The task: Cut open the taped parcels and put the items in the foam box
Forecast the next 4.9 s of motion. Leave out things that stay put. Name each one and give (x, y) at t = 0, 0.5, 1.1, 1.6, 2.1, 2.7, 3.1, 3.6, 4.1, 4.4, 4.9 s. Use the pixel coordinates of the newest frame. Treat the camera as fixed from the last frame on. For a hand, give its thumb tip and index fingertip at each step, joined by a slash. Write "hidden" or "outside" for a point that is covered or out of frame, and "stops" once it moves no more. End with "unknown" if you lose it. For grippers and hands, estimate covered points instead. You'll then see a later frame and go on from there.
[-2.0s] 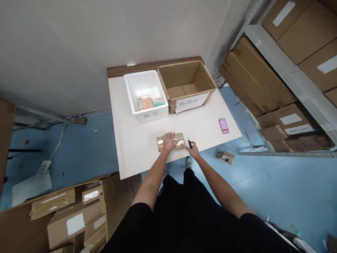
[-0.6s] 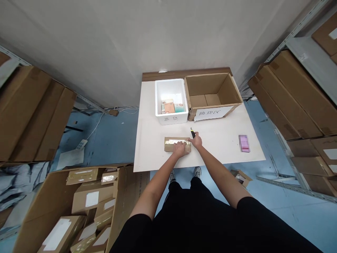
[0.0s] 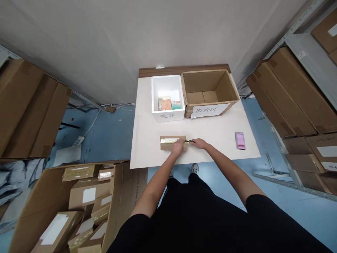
small taped cardboard parcel: (173, 143) (173, 143) (174, 142) (173, 142) (174, 142) (174, 143) (180, 147) (166, 144) (188, 145) (180, 143) (176, 141)
black and yellow utility knife: (192, 142) (193, 142) (190, 145) (191, 145) (197, 147) (191, 143) (195, 144) (174, 143) (201, 149) (192, 144) (185, 142)
left hand: (183, 150)/(183, 139) (184, 150)/(183, 139) (181, 142)/(180, 135) (181, 141)/(180, 135) (181, 141)/(181, 134) (181, 144)/(178, 136) (178, 148)/(176, 140) (165, 146)/(161, 141) (184, 148)/(181, 141) (174, 147)/(168, 140) (175, 152)/(175, 136)
right hand: (188, 144)/(193, 145) (188, 143)/(195, 144) (191, 145)/(190, 145) (190, 147)/(191, 144) (192, 147)/(194, 147) (187, 143)/(190, 143) (190, 138)/(192, 140) (172, 139)/(172, 141) (198, 144)/(199, 147) (188, 141)/(190, 143) (181, 139)/(181, 141)

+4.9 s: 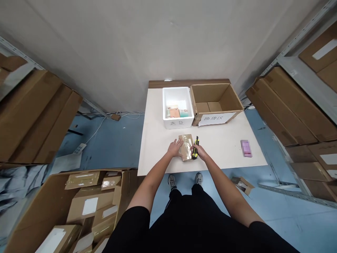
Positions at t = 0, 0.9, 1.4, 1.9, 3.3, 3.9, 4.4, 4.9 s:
small taped cardboard parcel: (186, 147) (190, 144) (190, 145) (192, 144) (186, 145) stops
black and yellow utility knife: (196, 148) (189, 138) (191, 142) (204, 154) (206, 148) (204, 148) stops
left hand: (184, 158)/(184, 142) (194, 155)/(187, 141) (194, 155)/(187, 141) (194, 154)/(187, 140) (194, 154)/(194, 145) (195, 155)/(192, 142) (195, 155)/(193, 142) (196, 155)/(194, 145)
right hand: (192, 144)/(191, 147) (189, 138)/(190, 137) (192, 146)/(191, 141) (205, 159)/(204, 156) (202, 144)/(201, 146) (201, 148)/(204, 151) stops

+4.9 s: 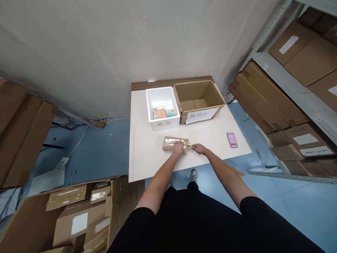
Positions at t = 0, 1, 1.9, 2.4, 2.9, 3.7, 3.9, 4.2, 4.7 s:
black and yellow utility knife: (193, 147) (192, 146) (194, 152) (192, 150) (191, 150) (191, 150) (197, 152) (192, 150) (192, 150)
left hand: (186, 153)/(184, 144) (186, 153)/(184, 145) (184, 147)/(184, 139) (184, 144)/(184, 138) (184, 145)/(184, 138) (184, 145)/(184, 139) (184, 144)/(184, 139) stops
right hand: (190, 147)/(194, 150) (190, 146)/(194, 150) (194, 144)/(193, 151) (192, 152)/(191, 149) (190, 151)/(191, 150) (192, 152)/(192, 151) (194, 152)/(196, 152) (187, 148)/(192, 149) (187, 149)/(192, 149)

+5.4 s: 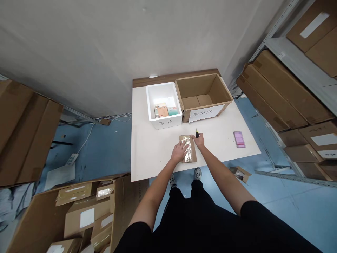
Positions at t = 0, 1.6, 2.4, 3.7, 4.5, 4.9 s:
small taped cardboard parcel: (188, 148) (173, 143) (174, 143) (174, 147) stops
black and yellow utility knife: (197, 135) (191, 146) hidden (209, 141) (206, 147) (206, 147)
left hand: (186, 152)/(188, 146) (182, 152)/(182, 144) (182, 144)/(181, 135) (183, 143)/(178, 138) (170, 151)/(173, 147) (175, 160)/(173, 159)
right hand: (192, 136)/(197, 136) (188, 145)/(192, 149) unknown

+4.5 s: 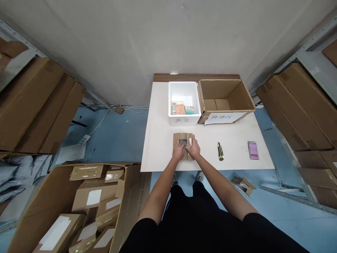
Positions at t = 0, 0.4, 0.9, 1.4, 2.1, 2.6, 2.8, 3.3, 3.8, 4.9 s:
small taped cardboard parcel: (184, 145) (185, 147) (185, 147) (183, 147) (179, 146) (166, 146) stops
translucent white wrapping bag: hidden (186, 149) (186, 149) (181, 150) (177, 148) (197, 148) (198, 147) (199, 145) hidden (238, 161)
colorful flat packet: hidden hidden hidden hidden hidden hidden hidden (196, 148) (197, 146) (201, 138)
left hand: (183, 149)/(186, 146) (187, 158)/(185, 157) (186, 162)/(186, 161) (179, 161)/(181, 161) (174, 160)/(176, 160) (165, 161)/(170, 155) (189, 154)/(190, 149) (190, 147)/(191, 147) (198, 152)/(198, 147) (198, 140)/(194, 136)
right hand: (188, 145)/(194, 135) (198, 146)/(197, 141) (187, 142)/(183, 133) (181, 152)/(177, 141) (182, 145)/(178, 144) (199, 144)/(195, 143) (200, 145)/(197, 137) (204, 147)/(205, 143) unknown

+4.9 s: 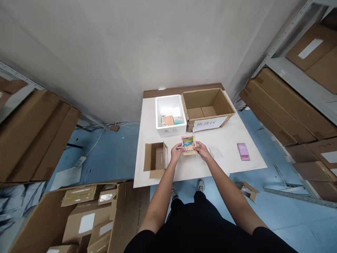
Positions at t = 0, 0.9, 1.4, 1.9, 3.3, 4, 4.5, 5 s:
translucent white wrapping bag: (218, 159) (218, 159) (218, 159) (218, 159) (218, 159) (219, 155) (161, 159) (144, 162)
colorful flat packet: (189, 145) (183, 128) (184, 131) (188, 128) (177, 119) stops
left hand: (185, 148)/(182, 144) (189, 138)/(183, 129) (190, 137)/(187, 132) (191, 139)/(183, 131) (196, 144)/(194, 140) (204, 159)/(204, 158) (162, 164)/(161, 159) (157, 176)/(158, 171)
right hand: (192, 147)/(192, 142) (191, 141)/(189, 133) (190, 141)/(189, 132) (202, 135)/(199, 128) (210, 143)/(211, 137) (215, 159)/(214, 154) (176, 153)/(174, 151) (158, 166)/(159, 162)

